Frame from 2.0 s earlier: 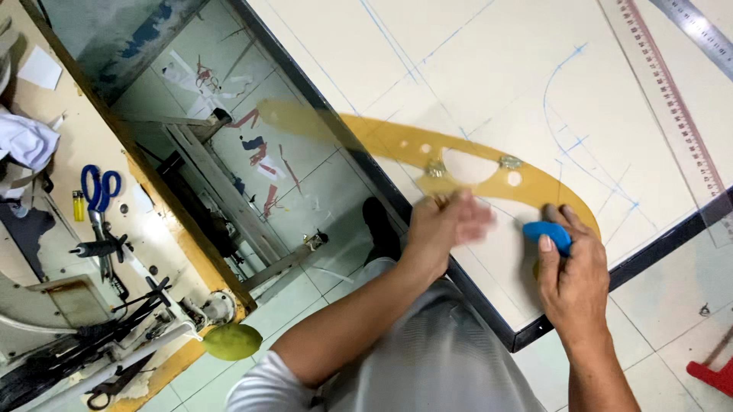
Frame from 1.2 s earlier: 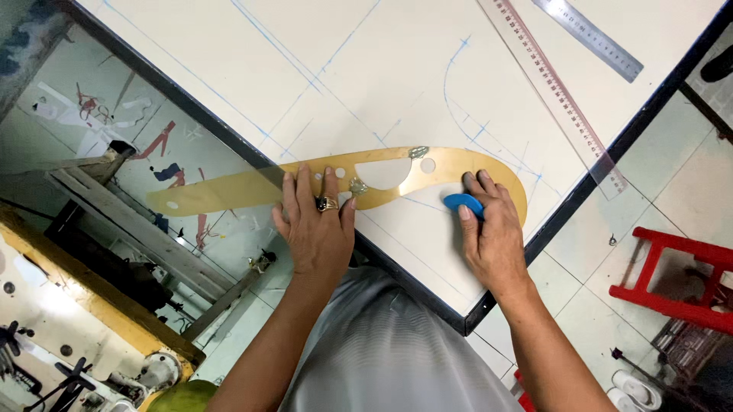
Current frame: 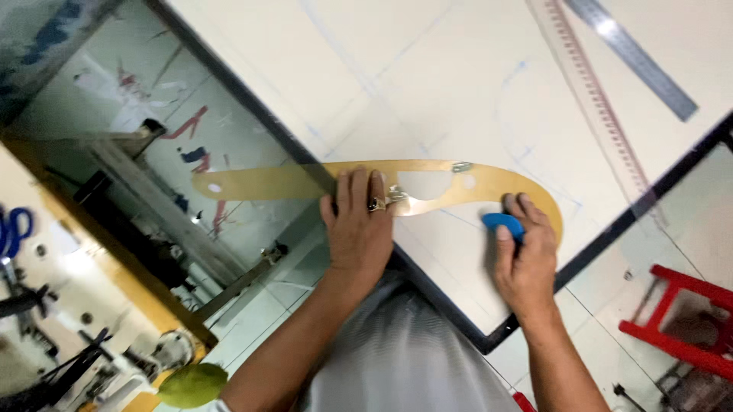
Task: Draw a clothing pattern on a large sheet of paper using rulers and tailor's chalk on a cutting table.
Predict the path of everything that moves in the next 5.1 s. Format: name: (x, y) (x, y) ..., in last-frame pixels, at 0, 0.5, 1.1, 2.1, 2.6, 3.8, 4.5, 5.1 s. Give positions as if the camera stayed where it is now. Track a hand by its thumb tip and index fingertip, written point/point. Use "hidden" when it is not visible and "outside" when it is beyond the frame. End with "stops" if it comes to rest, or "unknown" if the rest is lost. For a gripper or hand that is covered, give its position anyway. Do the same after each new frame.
yellow French curve ruler: (393, 181) (392, 182) (382, 182) (387, 182) (395, 181) (408, 182) outside outside
blue tailor's chalk: (503, 225) (507, 224) (322, 144) (410, 149) (518, 164) (559, 221) (707, 197) outside
clear plastic ruler with red markings: (588, 89) (588, 89) (588, 89) (588, 89) (588, 89) (588, 89) (571, 95) (458, 322)
left hand: (395, 206)/(380, 173) (387, 208)/(389, 173) (395, 208)/(386, 185) (390, 205)/(385, 172) (395, 205)/(386, 173) (367, 202)/(346, 164) outside (485, 201)/(501, 168)
right hand: (499, 225)/(507, 212) (505, 223)/(512, 216) (321, 150)/(324, 142) (412, 155)/(408, 145) (521, 169)/(521, 158) (566, 222)/(570, 222) (696, 207)/(708, 217) outside

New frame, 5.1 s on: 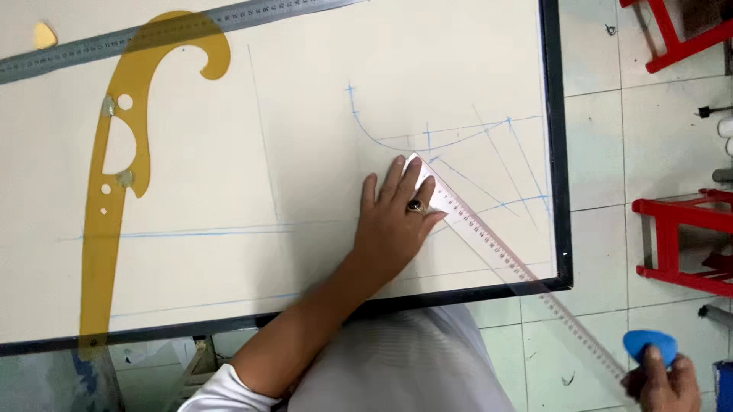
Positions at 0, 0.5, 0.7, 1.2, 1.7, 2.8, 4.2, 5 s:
blue tailor's chalk: (649, 347) (661, 294) (657, 279) (488, 171) (480, 173) (496, 279) (480, 141) (489, 139)
clear plastic ruler with red markings: (527, 284) (547, 270) (548, 269) (547, 267) (546, 268) (393, 196) (291, 237) (299, 242)
left hand: (444, 214)/(427, 181) (475, 214)/(455, 190) (478, 215)/(452, 194) (492, 223)/(453, 197) (488, 226)/(450, 195) (385, 108)/(354, 90) (342, 199)/(328, 208) (345, 202)/(332, 213)
right hand: (650, 342)/(649, 360) (664, 294)/(659, 304) (656, 277)/(659, 288) (489, 172)/(480, 166) (484, 174)/(473, 170) (511, 292)/(493, 262) (478, 150)/(490, 161) (488, 146)/(497, 158)

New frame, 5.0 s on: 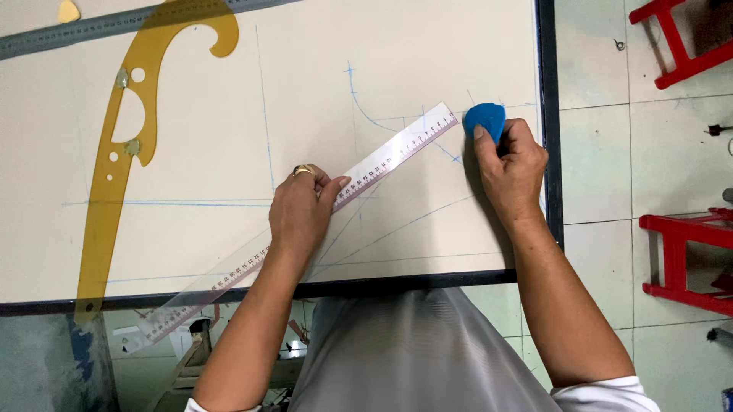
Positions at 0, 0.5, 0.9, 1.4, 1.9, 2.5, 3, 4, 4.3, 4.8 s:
blue tailor's chalk: (484, 122) (487, 122) (486, 124) (479, 124) (474, 123) (466, 122) (519, 221) (470, 310) (494, 242) (466, 158)
clear plastic ruler with red markings: (298, 223) (304, 229) (309, 237) (292, 231) (290, 221) (278, 209) (313, 121) (438, 203) stops
left hand: (341, 175)/(328, 187) (343, 180)/(329, 192) (346, 188)/(332, 201) (341, 182)/(328, 191) (339, 175)/(325, 184) (324, 165)/(308, 172) (297, 113)/(298, 116) (441, 175)/(443, 133) (443, 186)/(443, 134) (439, 187)/(443, 133)
right hand: (483, 130)/(492, 142) (485, 129)/(493, 142) (485, 130)/(492, 142) (480, 131)/(488, 143) (475, 128)/(485, 139) (465, 131)/(481, 135) (511, 224)/(518, 243) (466, 314)/(465, 315) (484, 244)/(484, 262) (461, 162)/(467, 176)

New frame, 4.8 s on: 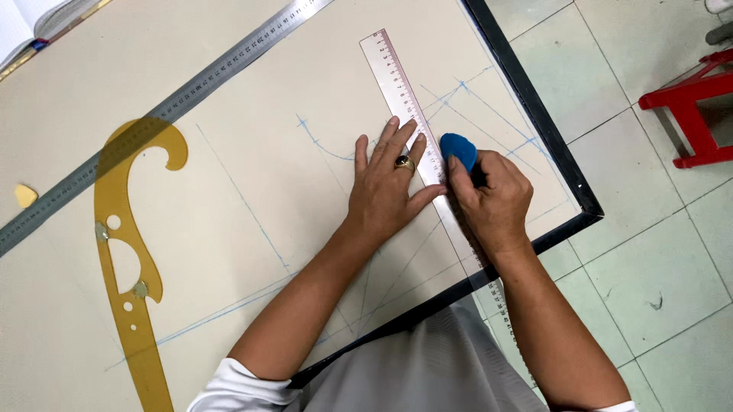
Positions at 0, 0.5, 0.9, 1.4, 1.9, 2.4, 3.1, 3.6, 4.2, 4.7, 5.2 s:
blue tailor's chalk: (458, 152) (438, 107) (503, 222) (580, 309) (698, 76) (601, 111) (518, 121) (513, 122) (483, 107) (452, 115) (440, 127)
clear plastic ruler with red markings: (447, 206) (449, 205) (452, 210) (467, 199) outside (390, 169) (475, 259) (483, 251) (483, 244) (478, 240) (441, 270)
left hand: (446, 190)/(424, 137) (447, 188)/(424, 136) (448, 189)/(424, 139) (397, 177)/(387, 150) (400, 227)/(391, 216) (424, 222)/(407, 206) (476, 255)/(448, 242) (482, 234)/(456, 226) (483, 235)/(456, 225) (484, 236)/(455, 226) (445, 264)/(414, 257)
right hand: (455, 158)/(468, 169) (434, 114)/(448, 126) (500, 228)/(523, 241) (574, 311)/(566, 296) (694, 88)/(682, 82) (602, 113)/(589, 116) (522, 125)/(519, 126) (511, 130)/(514, 128) (484, 117)/(486, 110) (455, 118)/(452, 115) (470, 110)/(463, 114)

